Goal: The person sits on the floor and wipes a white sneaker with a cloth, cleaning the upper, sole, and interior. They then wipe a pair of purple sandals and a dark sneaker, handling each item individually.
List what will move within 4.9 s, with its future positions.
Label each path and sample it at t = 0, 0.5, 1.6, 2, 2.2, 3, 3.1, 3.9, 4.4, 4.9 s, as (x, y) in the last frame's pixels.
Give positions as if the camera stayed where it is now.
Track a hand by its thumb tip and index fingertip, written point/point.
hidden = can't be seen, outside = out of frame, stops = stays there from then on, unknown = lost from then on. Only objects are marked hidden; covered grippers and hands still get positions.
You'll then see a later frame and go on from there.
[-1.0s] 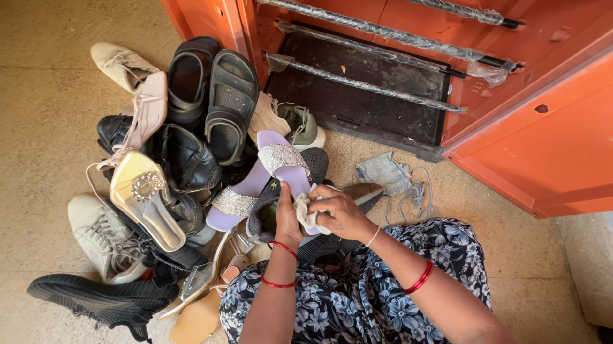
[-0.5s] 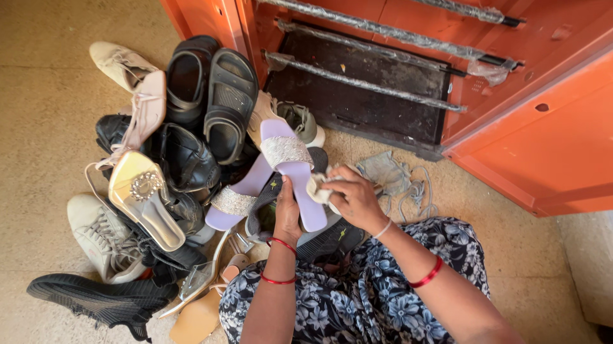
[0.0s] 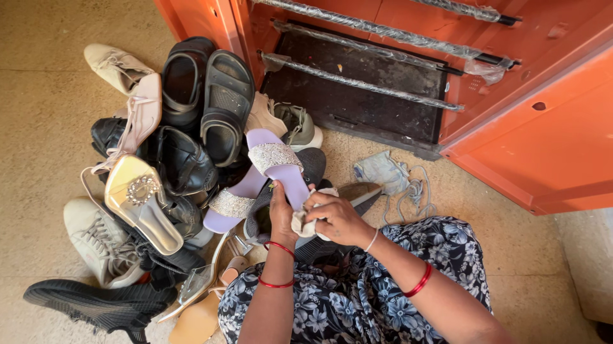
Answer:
purple sandal with glittery strap: (284, 176) (295, 174) (316, 189) stops
white cleaning cloth: (306, 219) (320, 205) (303, 189) (346, 173) (361, 168) (341, 163) (331, 168) hidden hidden (346, 178)
dark grey sneaker with yellow logo: (343, 216) (343, 216) (343, 216) (339, 216) (329, 214) (328, 179) (326, 181) (363, 146) (323, 162) (290, 175)
left hand: (275, 181)/(294, 173) (297, 182)/(303, 175) (259, 197)/(247, 190) (343, 220)/(334, 200) (350, 229)/(340, 199) (279, 174)/(282, 162) (277, 174)/(283, 161) (326, 175)/(290, 144) (310, 199)/(296, 151) (296, 206)/(272, 162)
right hand: (318, 223)/(310, 220) (331, 210)/(324, 206) (311, 195)/(308, 184) (350, 176)/(350, 168) (366, 171)/(367, 164) (345, 178)/(343, 166) (326, 186)/(328, 162) (336, 164)/(330, 152) (320, 173)/(309, 169) (364, 164)/(350, 158)

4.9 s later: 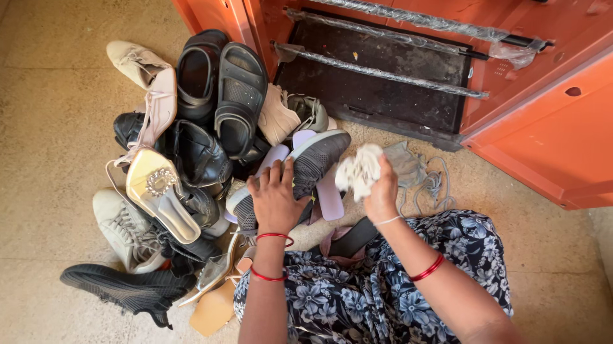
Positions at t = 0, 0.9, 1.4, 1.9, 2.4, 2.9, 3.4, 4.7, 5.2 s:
white cleaning cloth: (359, 171) (340, 125) (289, 130) (263, 176) (295, 120) (280, 150) (291, 143) (275, 147) (331, 113)
dark grey sneaker with yellow logo: (294, 173) (298, 175) (280, 171) (292, 157) (282, 164) (300, 150) (303, 153) (306, 147) (301, 151)
left hand: (308, 200)/(283, 155) (314, 184)/(278, 153) (293, 197)/(247, 166) (280, 193)/(249, 175) (281, 196)/(252, 165) (282, 181)/(264, 159) (299, 183)/(244, 157) (299, 174)/(258, 152) (298, 176)/(253, 155)
right hand: (378, 157)/(363, 151) (341, 145)/(338, 126) (305, 159)/(290, 147) (279, 186)/(266, 184) (311, 133)/(295, 128) (301, 165)/(283, 158) (309, 157)/(293, 153) (297, 160)/(282, 162) (349, 133)/(332, 126)

